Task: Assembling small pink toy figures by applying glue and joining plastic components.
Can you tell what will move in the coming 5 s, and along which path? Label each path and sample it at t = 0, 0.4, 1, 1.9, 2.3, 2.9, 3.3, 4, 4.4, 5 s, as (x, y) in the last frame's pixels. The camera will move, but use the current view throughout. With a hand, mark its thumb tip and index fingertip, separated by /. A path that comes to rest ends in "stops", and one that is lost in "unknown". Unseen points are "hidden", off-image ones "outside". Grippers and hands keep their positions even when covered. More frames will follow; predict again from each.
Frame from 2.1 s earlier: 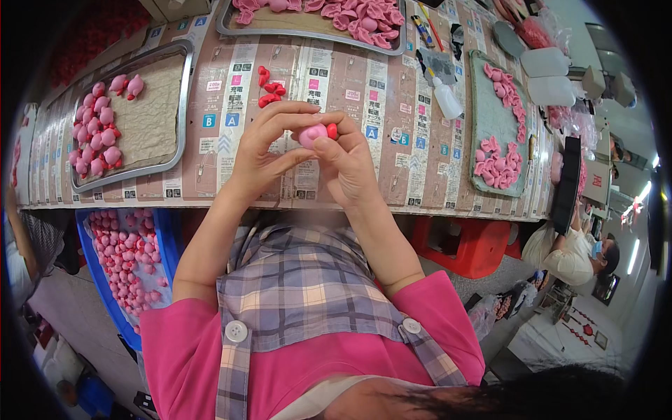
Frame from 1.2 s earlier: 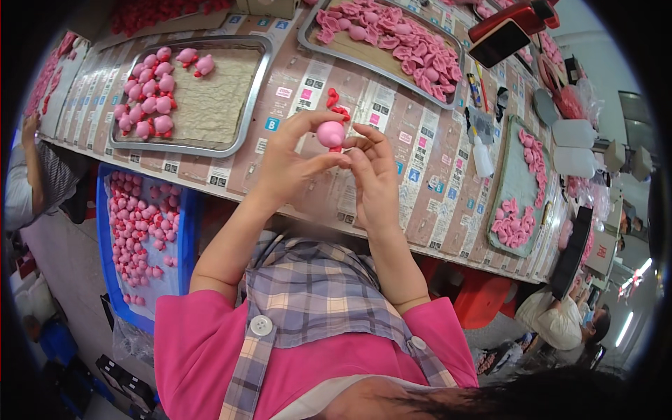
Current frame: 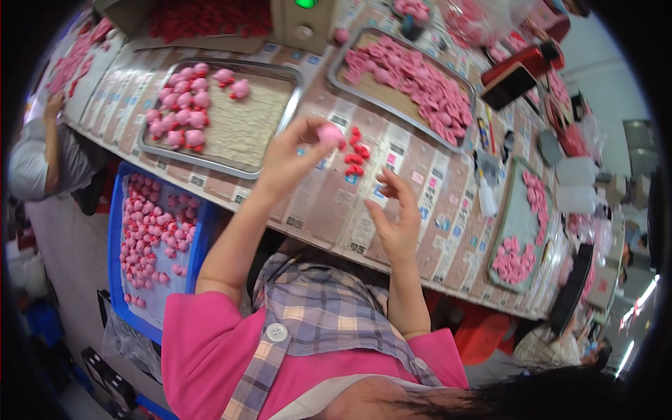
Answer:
pink toy figure with red feet: (330, 136) (271, 83) stops
left hand: (329, 139)/(327, 128) (262, 59)/(250, 45) (312, 114)/(312, 105) (344, 51)/(346, 46) (346, 43)/(346, 40) (359, 47)/(357, 34) (138, 139)/(139, 132) (289, 87)/(292, 81) (347, 64)/(351, 60) (296, 87)/(300, 81)
right hand: (370, 200)/(380, 175) (385, 204)/(388, 188) (392, 207)/(392, 196) (380, 203)/(381, 194) (379, 195)/(380, 185) (385, 199)/(385, 191) (358, 171)/(355, 158) (364, 190)/(363, 179) (387, 206)/(386, 197) (380, 178)/(381, 171)

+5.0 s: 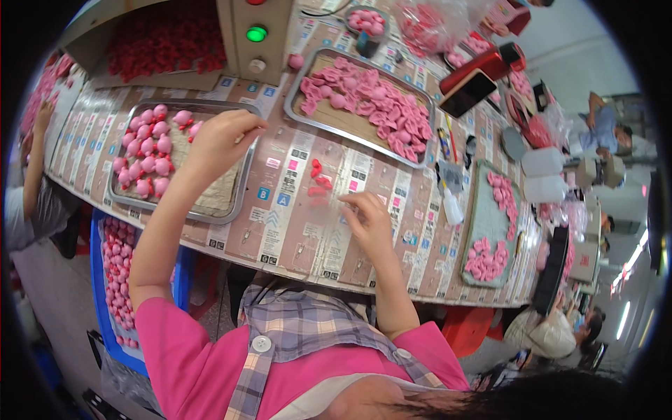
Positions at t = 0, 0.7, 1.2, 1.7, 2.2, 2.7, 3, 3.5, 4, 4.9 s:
hollow pink toy body half: hidden hidden (350, 227) (342, 231) (341, 238) (343, 233) (348, 237) (347, 239) (345, 243) (353, 255)
red toy feet piece: hidden (371, 213) (364, 238) (358, 237) (353, 232) (360, 235) (359, 234) (355, 242) (343, 253) (354, 265)
left hand: (256, 127)/(260, 121) (308, 102)/(306, 87) (356, 234)/(359, 224) (346, 240)/(353, 219) (345, 244)/(352, 211) (346, 240)/(346, 226) (346, 244)/(350, 227) (347, 242)/(351, 229) (343, 261)/(349, 232) (337, 267)/(346, 255)
right hand: (345, 208)/(346, 200) (370, 217)/(370, 209) (367, 239)/(368, 227) (362, 239)/(365, 228) (358, 241)/(364, 234) (361, 245)/(366, 230) (358, 244)/(364, 222) (346, 249)/(352, 227) (351, 251)/(351, 237) (363, 257)/(343, 251)

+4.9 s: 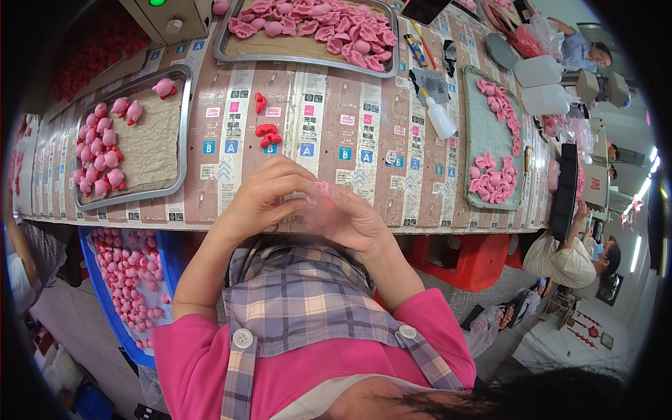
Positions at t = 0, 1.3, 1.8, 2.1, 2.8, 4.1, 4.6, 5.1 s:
hollow pink toy body half: (322, 189) (319, 170) (312, 167) (314, 173) (321, 178) (320, 180) stops
red toy feet piece: (326, 202) (329, 174) (308, 180) (307, 184) (316, 192) stops
white glue bottle with yellow tip: (440, 120) (440, 120) (444, 120) (439, 120) (401, 204) (368, 212) (384, 202) (382, 198)
left hand: (306, 208)/(313, 192) (317, 179)/(317, 160) (312, 185)/(312, 149) (315, 193)/(315, 155) (321, 197)/(321, 166) (321, 200)/(319, 169) (321, 201)/(318, 169) (320, 202)/(313, 168)
right hand: (333, 189)/(311, 187) (325, 183)/(336, 169) (447, 122)/(457, 117) (431, 122)/(446, 124) (397, 226)/(421, 180) (342, 229)/(377, 192) (361, 218)/(393, 183) (357, 213)/(393, 180)

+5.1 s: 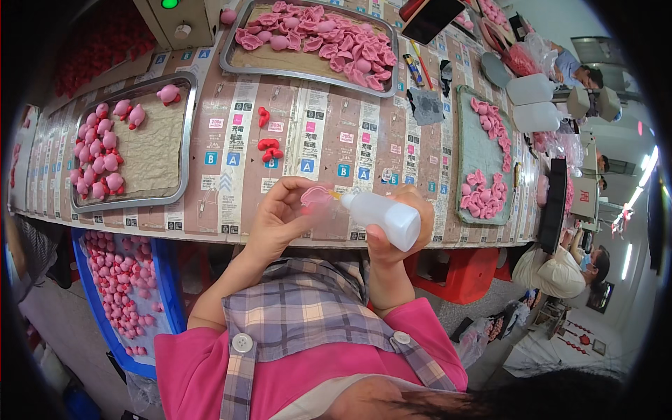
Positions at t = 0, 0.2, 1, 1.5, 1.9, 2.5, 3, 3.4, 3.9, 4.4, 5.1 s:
hollow pink toy body half: (316, 195) (313, 193) (311, 193) (312, 188) (312, 175) (274, 161) (287, 159) (321, 174) (318, 185) (324, 200) (325, 204)
red toy feet piece: (312, 209) (309, 206) (309, 206) (309, 201) (312, 189) (276, 174) (288, 174) (317, 188) (311, 197) (316, 207) (314, 205)
white glue bottle with yellow tip: (383, 215) (401, 221) (389, 221) (396, 223) (443, 147) stops
rounded pink toy body half: hidden hidden hidden hidden hidden hidden (478, 134) (371, 168) (364, 167) (332, 199) (329, 202)
left hand: (321, 217)/(314, 184) (318, 217)/(308, 182) (317, 216)/(305, 181) (316, 212)/(304, 176) (313, 197)/(304, 163) (278, 178)/(267, 144) (290, 178)/(281, 144) (319, 194)/(316, 159) (316, 203)/(315, 169) (323, 216)/(326, 185) (324, 214)/(327, 187)
right hand: (359, 229)/(392, 199) (379, 236)/(412, 205) (365, 232)/(394, 205) (383, 232)/(413, 205) (439, 144)/(445, 145) (444, 92)/(446, 87) (476, 135)/(483, 131) (373, 173)/(380, 155) (365, 179)/(372, 162) (336, 214)/(343, 188) (330, 212)/(343, 186)

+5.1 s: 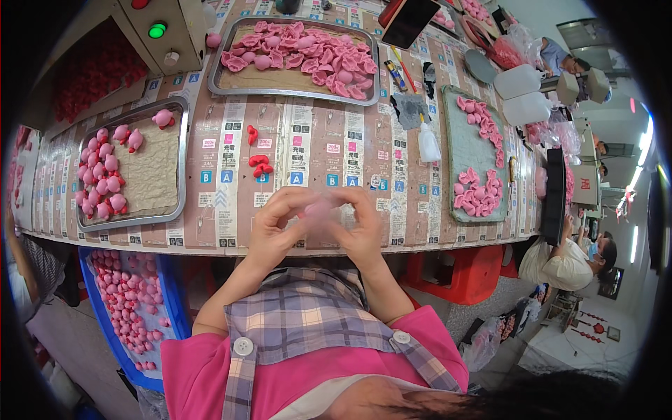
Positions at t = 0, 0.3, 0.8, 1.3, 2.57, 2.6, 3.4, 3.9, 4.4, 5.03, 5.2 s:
hollow pink toy body half: (314, 213) (310, 211) (308, 217) (310, 221) hidden hidden (316, 223) (321, 228) (306, 222) hidden hidden
red toy feet piece: (303, 215) hidden hidden hidden (336, 198) (335, 198) hidden hidden (318, 216) hidden hidden
rounded pink toy body half: (318, 211) (311, 209) (308, 222) (310, 224) hidden hidden (316, 225) (320, 232) (305, 223) hidden hidden
left hand: (314, 223)/(315, 197) (298, 217)/(304, 196) (293, 223)/(297, 208) (297, 228)/(301, 206) (325, 247)/(316, 200) (323, 243)/(314, 199) (308, 231)/(314, 211) (308, 234)/(318, 219) (306, 230)/(307, 206) (291, 222)/(289, 201) (294, 225)/(292, 207)
right hand: (320, 221)/(330, 195) (314, 221)/(322, 196) (319, 228)/(323, 214) (322, 232)/(327, 218) (326, 227)/(338, 190) (327, 225)/(334, 189) (313, 228)/(311, 205) (313, 234)/(312, 211) (305, 229)/(307, 206) (284, 221)/(280, 183) (289, 224)/(285, 186)

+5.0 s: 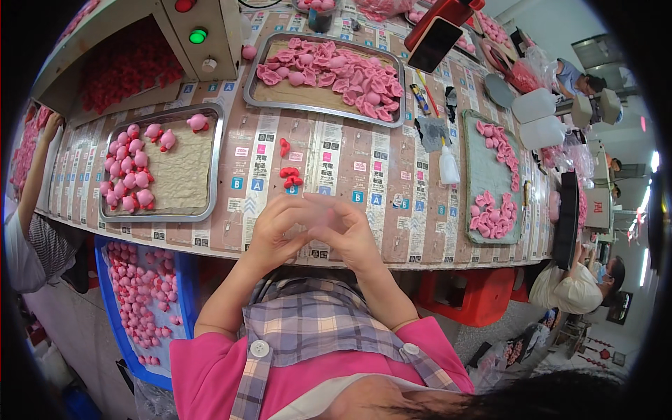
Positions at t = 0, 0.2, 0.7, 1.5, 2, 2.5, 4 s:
hollow pink toy body half: hidden hidden hidden hidden hidden (323, 230) (194, 138)
rounded pink toy body half: hidden hidden hidden hidden hidden (322, 231) (195, 136)
left hand: (317, 233)/(318, 213) (321, 236)/(320, 219) (320, 239)/(321, 226) (321, 241)/(322, 227) (321, 243)/(323, 227) (322, 242)/(320, 217) (198, 137)/(190, 126)

